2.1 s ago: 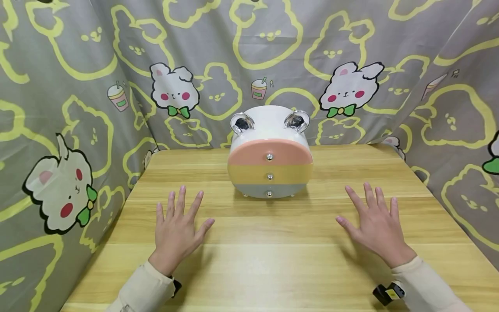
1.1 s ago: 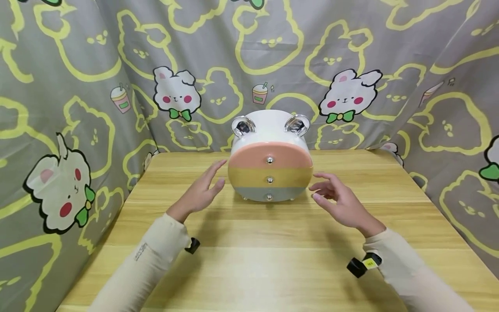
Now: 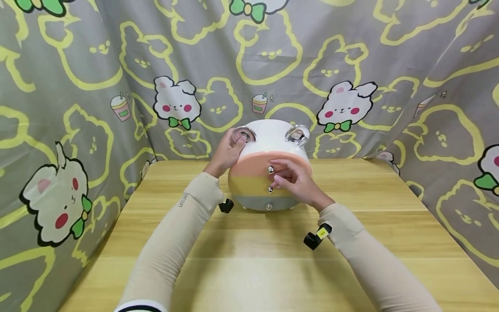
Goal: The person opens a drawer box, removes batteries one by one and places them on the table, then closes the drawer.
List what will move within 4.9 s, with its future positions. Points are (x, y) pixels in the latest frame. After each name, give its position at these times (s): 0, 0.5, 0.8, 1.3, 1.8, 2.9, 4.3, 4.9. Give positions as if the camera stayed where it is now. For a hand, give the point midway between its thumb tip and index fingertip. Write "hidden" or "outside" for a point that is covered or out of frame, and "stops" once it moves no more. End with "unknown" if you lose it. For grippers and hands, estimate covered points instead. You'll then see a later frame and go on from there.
pink top drawer with silver knob: (270, 166) (270, 166) (270, 166) (275, 157) (276, 156) (278, 161) (279, 169) (280, 171)
right hand: (272, 170) (274, 165) (274, 161) (272, 160) (269, 160) (273, 167) (275, 181) (276, 185)

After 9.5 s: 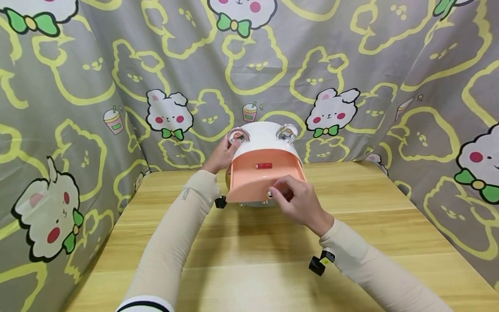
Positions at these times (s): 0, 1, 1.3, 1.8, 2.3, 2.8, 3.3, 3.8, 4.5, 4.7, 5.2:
right hand: (274, 191) (280, 181) (280, 172) (279, 160) (279, 154) (275, 152) (270, 161) (266, 170) (272, 186) (273, 188) (266, 177)

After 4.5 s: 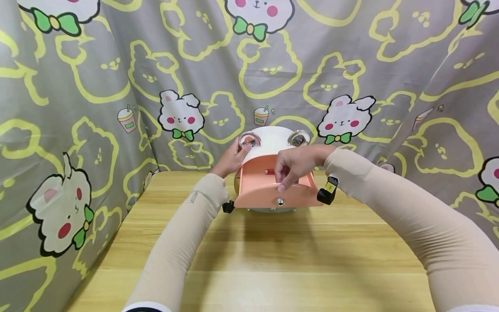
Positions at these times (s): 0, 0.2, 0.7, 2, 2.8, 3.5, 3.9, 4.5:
red battery: (272, 172) (272, 172) hidden (275, 161) (273, 157) (271, 163) (269, 166) (270, 173)
right hand: (284, 192) (285, 194) (278, 183) (273, 173) (266, 163) (259, 158) (267, 176) (270, 187)

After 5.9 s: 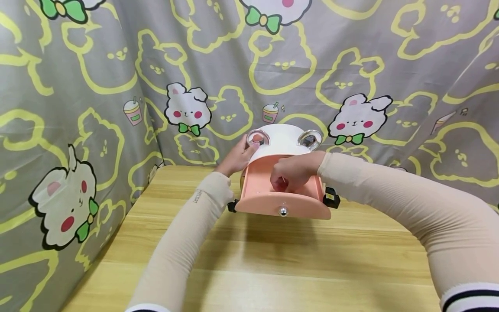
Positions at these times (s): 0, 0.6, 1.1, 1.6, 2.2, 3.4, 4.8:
right hand: (283, 199) (283, 199) (282, 199) (285, 200) (284, 205) (283, 208) (278, 209)

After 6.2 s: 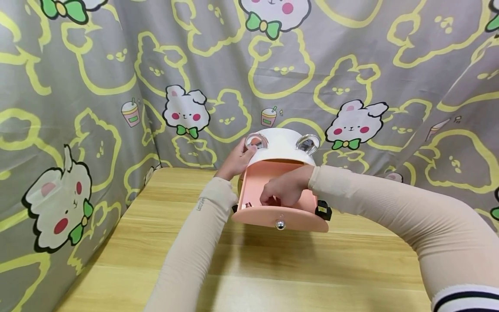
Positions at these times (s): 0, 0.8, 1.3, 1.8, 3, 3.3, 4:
red battery: hidden (275, 201) (276, 200) (276, 199) (274, 194) (275, 191) (281, 181)
right hand: (280, 211) (277, 212) (278, 209) (278, 209) (277, 202) (278, 200) (283, 189)

